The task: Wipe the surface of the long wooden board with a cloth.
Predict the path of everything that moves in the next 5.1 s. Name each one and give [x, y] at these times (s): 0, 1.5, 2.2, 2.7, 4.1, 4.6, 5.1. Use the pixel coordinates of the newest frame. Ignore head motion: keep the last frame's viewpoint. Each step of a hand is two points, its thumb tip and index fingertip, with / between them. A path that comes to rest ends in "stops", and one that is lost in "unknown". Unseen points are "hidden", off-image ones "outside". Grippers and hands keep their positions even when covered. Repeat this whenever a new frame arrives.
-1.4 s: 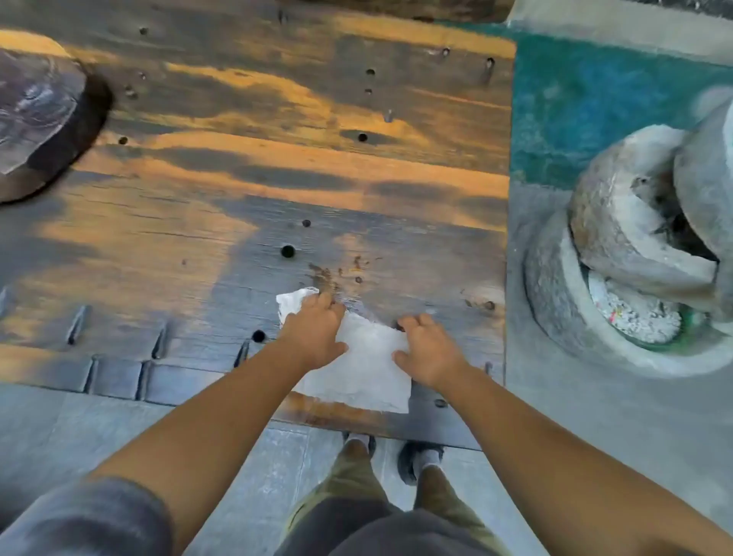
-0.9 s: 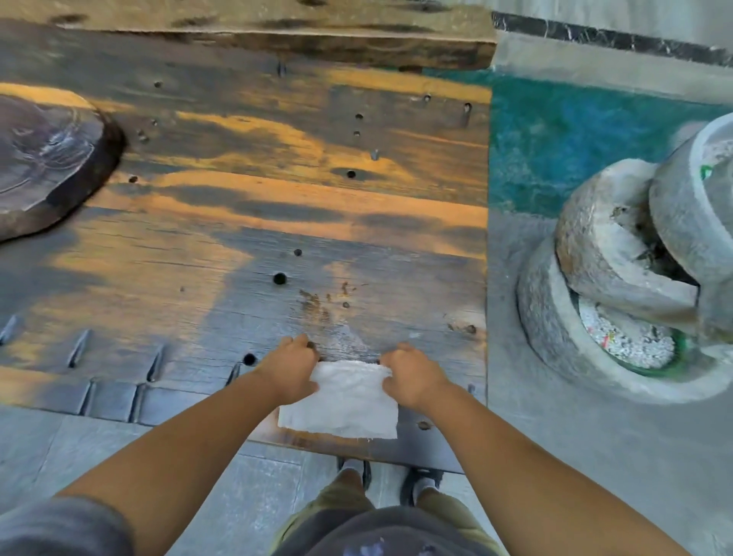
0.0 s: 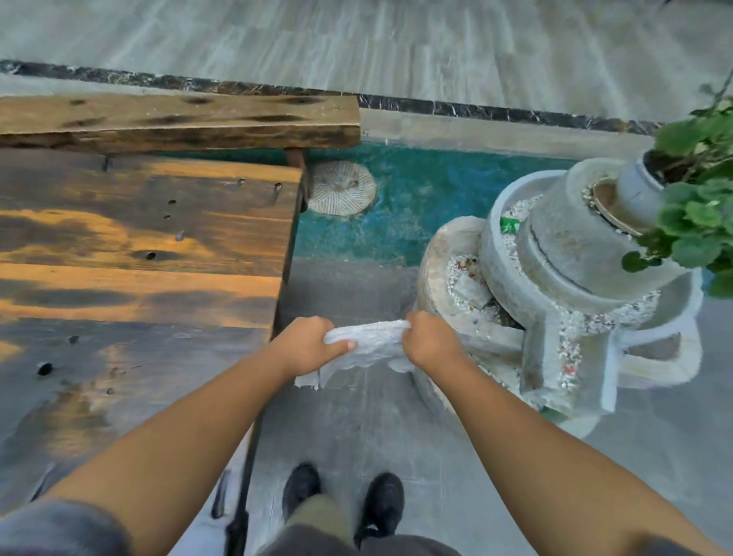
white cloth: [366, 344] [389, 43] [359, 29] [356, 65] [343, 109] [334, 111] [296, 109]
left hand: [353, 342]/[326, 350] [371, 45]/[364, 46] [348, 34]/[348, 36] [360, 70]/[357, 72] [350, 106]/[341, 115] [338, 109]/[325, 115] [298, 108]/[285, 111]
right hand: [413, 329]/[410, 330] [413, 36]/[411, 41] [375, 21]/[371, 25] [359, 59]/[357, 62] [349, 106]/[339, 104] [337, 111]/[326, 104] [298, 108]/[287, 101]

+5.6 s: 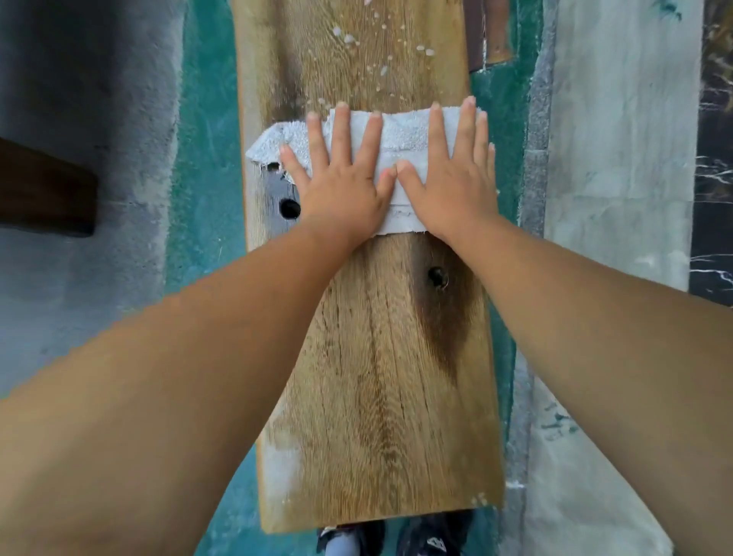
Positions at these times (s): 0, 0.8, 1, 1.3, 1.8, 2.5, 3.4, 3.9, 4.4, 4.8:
white cloth: [392, 161] [415, 465] [407, 488] [363, 434] [348, 263] [346, 21] outside outside outside outside
left hand: [391, 164]/[371, 115] [413, 500]/[392, 442] [396, 528]/[376, 469] [347, 455]/[325, 403] [334, 266]/[322, 219] [333, 12]/outside outside outside outside outside
right hand: [405, 162]/[442, 108] [434, 486]/[474, 434] [424, 517]/[461, 459] [367, 443]/[412, 383] [354, 262]/[410, 220] [352, 19]/outside outside outside outside outside

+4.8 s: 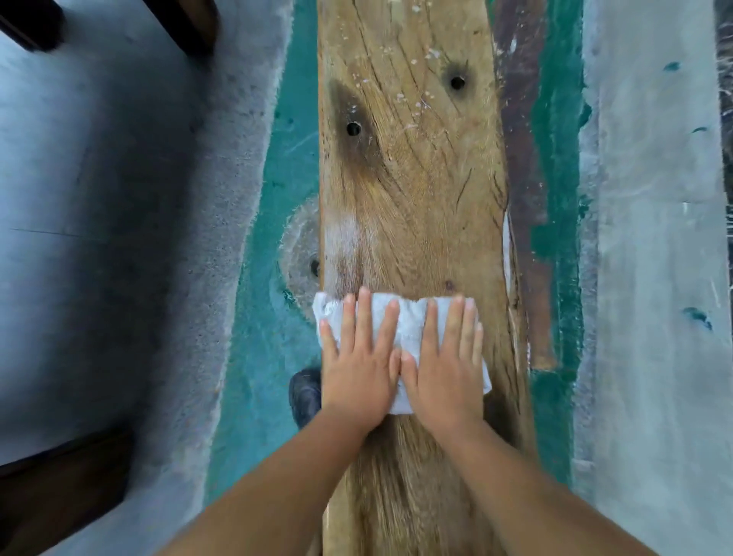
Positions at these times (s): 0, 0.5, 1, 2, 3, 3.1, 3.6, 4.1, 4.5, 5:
white cloth: [403, 342] [377, 279] [358, 108] outside [442, 135] [443, 132] outside outside outside outside
left hand: [394, 350]/[383, 305] [365, 282]/[357, 244] [345, 104]/[338, 74] outside [437, 137]/[424, 118] [436, 129]/[425, 110] outside outside outside outside
right hand: [410, 350]/[440, 308] [381, 281]/[408, 246] [361, 108]/[394, 73] outside [451, 132]/[480, 119] [450, 129]/[480, 120] outside outside outside outside

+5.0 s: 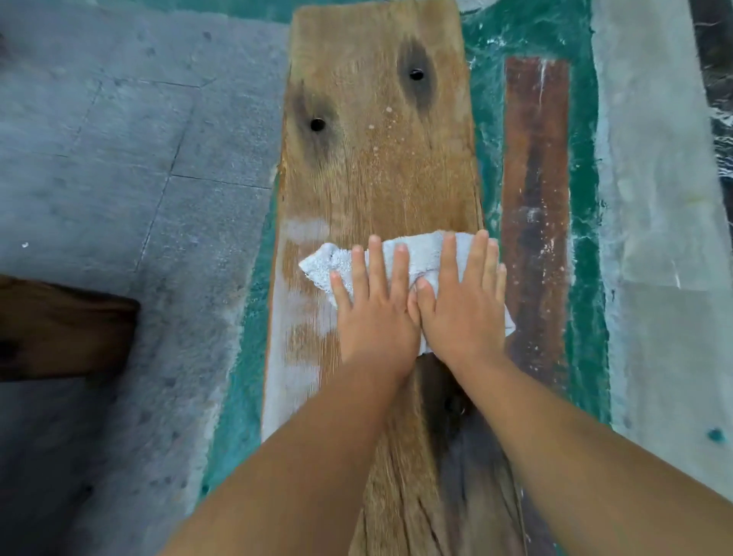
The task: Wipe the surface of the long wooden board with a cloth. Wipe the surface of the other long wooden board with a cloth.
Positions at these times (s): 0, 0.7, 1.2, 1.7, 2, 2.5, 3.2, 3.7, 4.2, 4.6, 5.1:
white cloth: [417, 279] outside [359, 189] [365, 33] [360, 19] [409, 93] [404, 20] [368, 25] outside outside hidden
left hand: [408, 286]/[391, 243] outside/[310, 553] [352, 187]/[338, 157] [358, 26]/[349, 7] [355, 5]/outside [402, 94]/[392, 69] [396, 10]/outside outside/[351, 15] outside/[201, 2] outside unknown
right hand: [428, 281]/[455, 240] outside/[375, 532] [370, 187]/[399, 156] [371, 28]/[395, 2] [366, 10]/outside [417, 92]/[436, 67] [408, 12]/outside [376, 0]/[391, 19] outside outside unknown

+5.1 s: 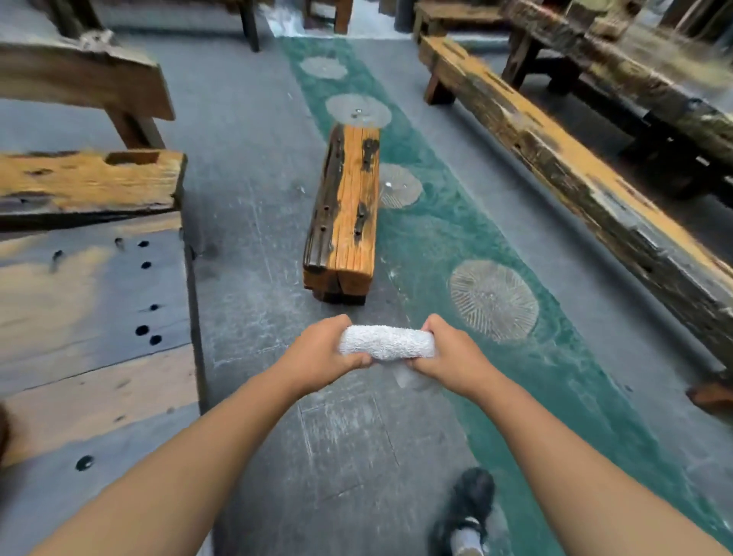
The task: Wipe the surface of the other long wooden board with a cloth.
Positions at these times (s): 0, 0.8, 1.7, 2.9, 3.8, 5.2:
white cloth: [387, 343] [390, 230] [337, 237] [337, 248] [344, 198] [349, 145]
left hand: [368, 358]/[349, 346] [367, 239]/[366, 234] [321, 234]/[320, 229] [334, 253]/[328, 240] [342, 199]/[337, 189] [348, 145]/[345, 137]
right hand: [411, 362]/[427, 344] [416, 237]/[422, 229] [355, 241]/[357, 236] [339, 251]/[352, 244] [346, 200]/[356, 191] [351, 145]/[359, 138]

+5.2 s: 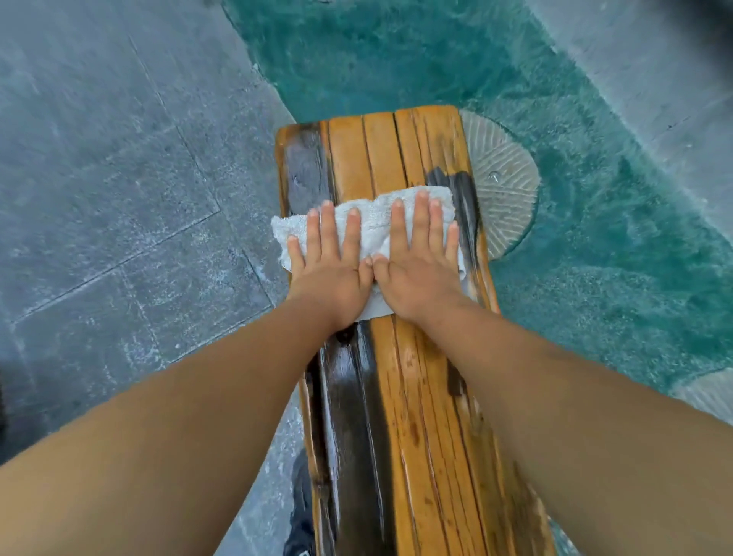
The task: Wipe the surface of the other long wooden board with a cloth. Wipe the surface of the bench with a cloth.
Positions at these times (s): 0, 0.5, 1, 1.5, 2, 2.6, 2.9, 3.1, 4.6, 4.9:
white cloth: [373, 246] [355, 146] [346, 146] [261, 159] [9, 203] hidden hidden hidden outside outside
left hand: [369, 254]/[351, 210] [350, 149]/[337, 110] [338, 122]/[318, 113] [230, 159]/[232, 143] outside unknown
right hand: [381, 251]/[405, 202] [362, 149]/[387, 107] [360, 119]/[380, 105] [272, 129]/[281, 115] [51, 240]/[55, 182] unknown

